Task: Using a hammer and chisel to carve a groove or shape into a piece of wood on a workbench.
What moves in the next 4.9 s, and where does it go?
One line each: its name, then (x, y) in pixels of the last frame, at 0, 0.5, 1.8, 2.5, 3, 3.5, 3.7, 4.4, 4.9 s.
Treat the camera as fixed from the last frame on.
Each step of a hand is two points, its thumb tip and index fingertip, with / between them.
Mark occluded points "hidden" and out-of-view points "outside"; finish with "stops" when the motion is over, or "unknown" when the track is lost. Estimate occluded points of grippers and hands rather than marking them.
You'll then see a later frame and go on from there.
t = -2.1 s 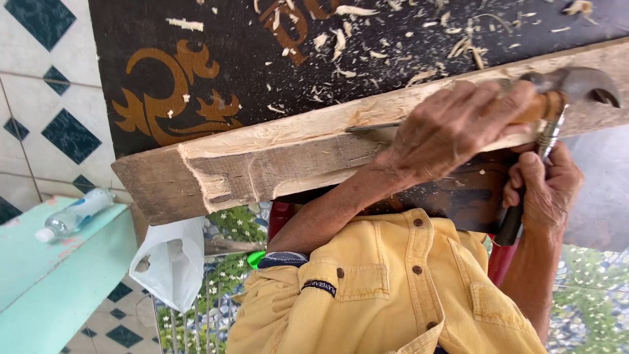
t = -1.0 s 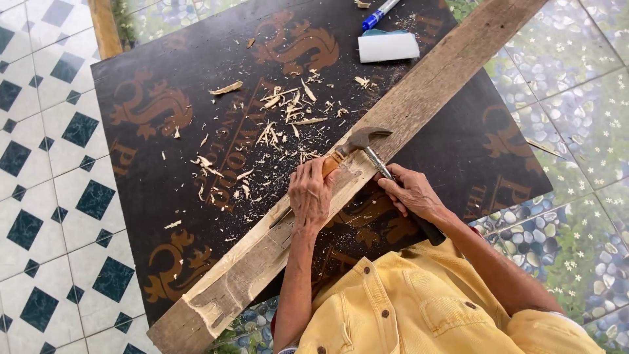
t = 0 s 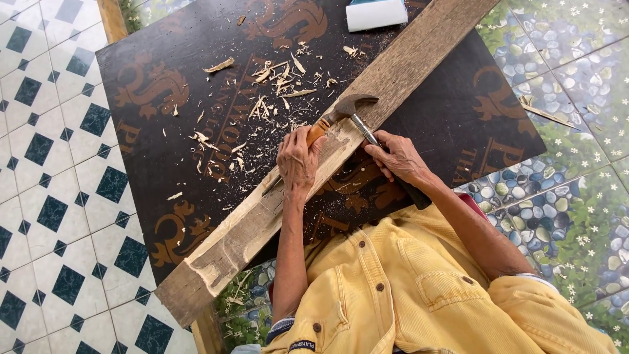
chisel with wooden handle: (304, 146) (303, 145) (302, 147) (303, 146) (304, 145) (303, 147) (304, 147) (314, 148) (317, 145)
left hand: (324, 138)/(311, 132) (324, 138)/(311, 131) (325, 138)/(312, 132) (324, 139)/(311, 133) (324, 139)/(311, 134) (325, 139)/(312, 134) (325, 140)/(312, 133) (337, 139)/(315, 127) (340, 133)/(318, 121)

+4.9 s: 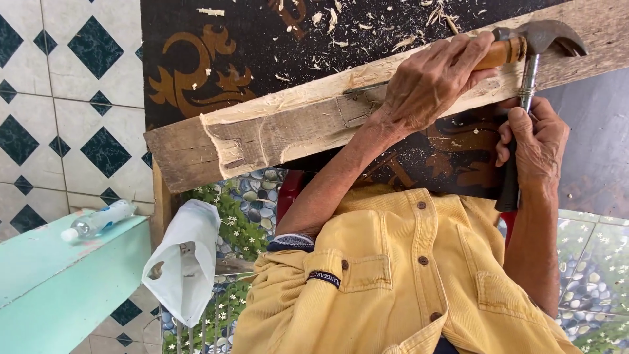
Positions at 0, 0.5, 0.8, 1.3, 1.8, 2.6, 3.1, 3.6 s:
claw hammer with black grip: (526, 96) (528, 97) (554, 99) (599, 85) (559, 91) outside (590, 88) (546, 96)
chisel with wooden handle: (450, 66) (446, 39) (438, 48) (425, 54) (431, 53) (422, 58) stops
left hand: (492, 70)/(488, 34) (497, 34)/outside (481, 45)/(468, 17) (471, 51)/(457, 20) (479, 51)/(463, 19) (461, 56)/(455, 28) (450, 58)/(444, 30) (455, 59)/(445, 31)
right hand: (515, 105)/(509, 111) (517, 105)/(510, 111) (547, 107)/(529, 107) (588, 96)/(569, 91) (559, 103)/(546, 101) outside/(608, 85) (576, 101)/(559, 98) (537, 111)/(559, 76)

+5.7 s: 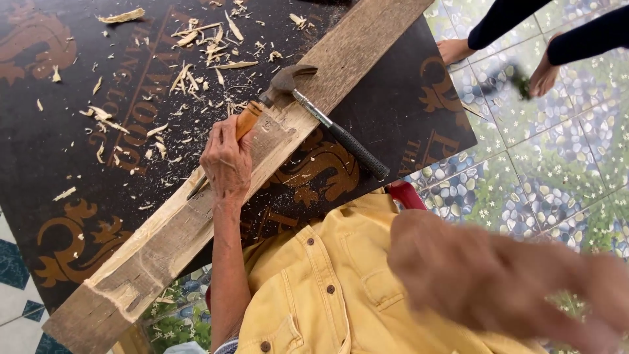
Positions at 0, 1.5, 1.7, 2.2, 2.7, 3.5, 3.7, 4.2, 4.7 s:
chisel with wooden handle: (233, 140) (232, 139) (232, 139) (231, 140) (224, 139) (16, 236) (153, 171) (270, 123) (256, 121)
left hand: (254, 130)/(237, 116) (254, 129)/(238, 119) (254, 129)/(238, 118) (253, 131)/(238, 119) (244, 127)/(222, 112) (25, 237)/(30, 219) (173, 168)/(163, 158) (295, 118)/(273, 99) (279, 112)/(250, 95)
right hand: (376, 122)/(342, 87) (322, 133)/(321, 117) (322, 133)/(321, 117) (320, 137)/(321, 118) (318, 142)/(320, 123) (324, 131)/(328, 116) (325, 131)/(329, 117) (322, 131)/(325, 118) (320, 129)/(323, 115)

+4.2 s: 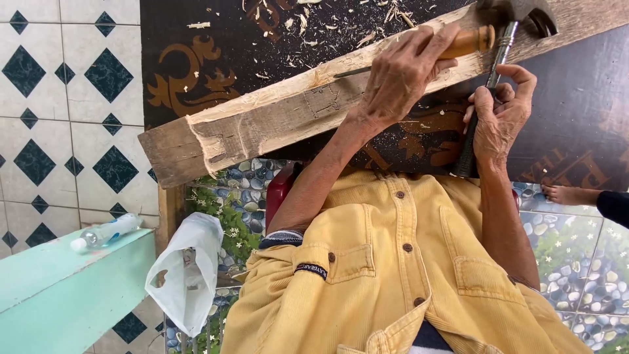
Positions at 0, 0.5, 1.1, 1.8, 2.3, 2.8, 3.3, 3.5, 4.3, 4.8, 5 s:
claw hammer with black grip: (493, 79) (491, 70) (492, 64) (491, 62) (520, 63) (514, 66) (491, 77) (517, 63) (483, 76) (487, 75) (492, 76)
chisel with wooden handle: (425, 52) (413, 42) (412, 53) (396, 48) (387, 49) (381, 53) (378, 55) (378, 55) (373, 57) stops
left hand: (453, 60)/(452, 24) (443, 44)/(433, 7) (440, 49)/(434, 20) (428, 46)/(415, 15) (418, 49)/(407, 18) (412, 48)/(401, 23) (411, 50)/(396, 29) stops
right hand: (482, 88)/(498, 74) (479, 85)/(496, 71) (478, 82)/(495, 70) (478, 83)/(496, 69) (517, 75)/(497, 83) (499, 86)/(485, 93) (489, 92)/(474, 102) (502, 79)/(486, 88) (486, 88)/(473, 97) (486, 91)/(472, 100) (480, 95)/(470, 104)

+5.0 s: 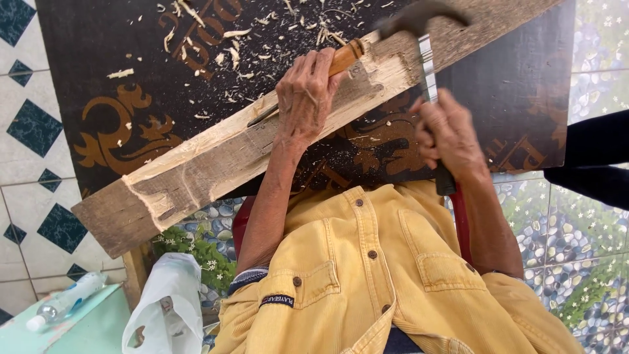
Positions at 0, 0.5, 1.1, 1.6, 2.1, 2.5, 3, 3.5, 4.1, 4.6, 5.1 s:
claw hammer with black grip: (429, 87) (429, 81) (436, 84) (459, 126) (426, 89) (434, 82) (415, 88) (426, 81) (407, 89) (422, 81) (417, 93)
right hand: (422, 106)/(415, 114) (423, 93)/(418, 100) (433, 103)/(426, 110) (458, 144)/(449, 151) (429, 100)/(418, 109) (430, 95)/(422, 105) (414, 98)/(410, 109) (425, 93)/(419, 105) (409, 100)/(405, 111) (420, 96)/(414, 106) (412, 106)/(409, 118)

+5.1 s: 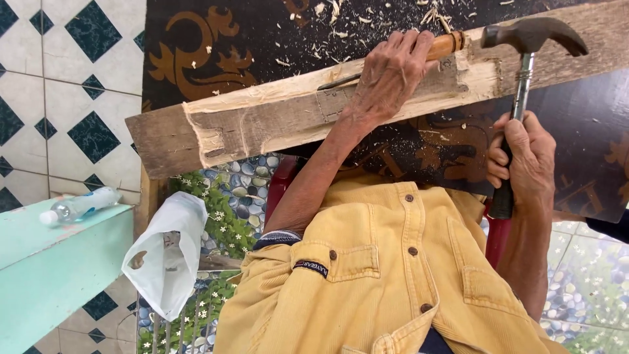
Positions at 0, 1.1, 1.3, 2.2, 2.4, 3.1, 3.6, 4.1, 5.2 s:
claw hammer with black grip: (519, 106) (513, 106) (567, 92) (496, 101) (536, 87) (524, 93) (508, 85) (496, 84) (487, 93)
chisel with wooden handle: (400, 62) (389, 66) (388, 67) (382, 69) (387, 66) (386, 67) (391, 72) (398, 79) (381, 71)
left hand: (435, 60)/(425, 38) (426, 66)/(413, 41) (426, 66)/(411, 42) (419, 64)/(407, 44) (430, 68)/(413, 38) (425, 67)/(409, 45) (429, 73)/(419, 42) (429, 74)/(426, 50) (416, 68)/(408, 42)
right hand: (509, 117)/(498, 129) (508, 117)/(496, 127) (550, 102)/(533, 110) (495, 119)/(482, 129) (527, 110)/(509, 117) (506, 115)/(496, 125) (497, 94)/(491, 107) (484, 92)/(476, 106) (493, 107)/(485, 119)

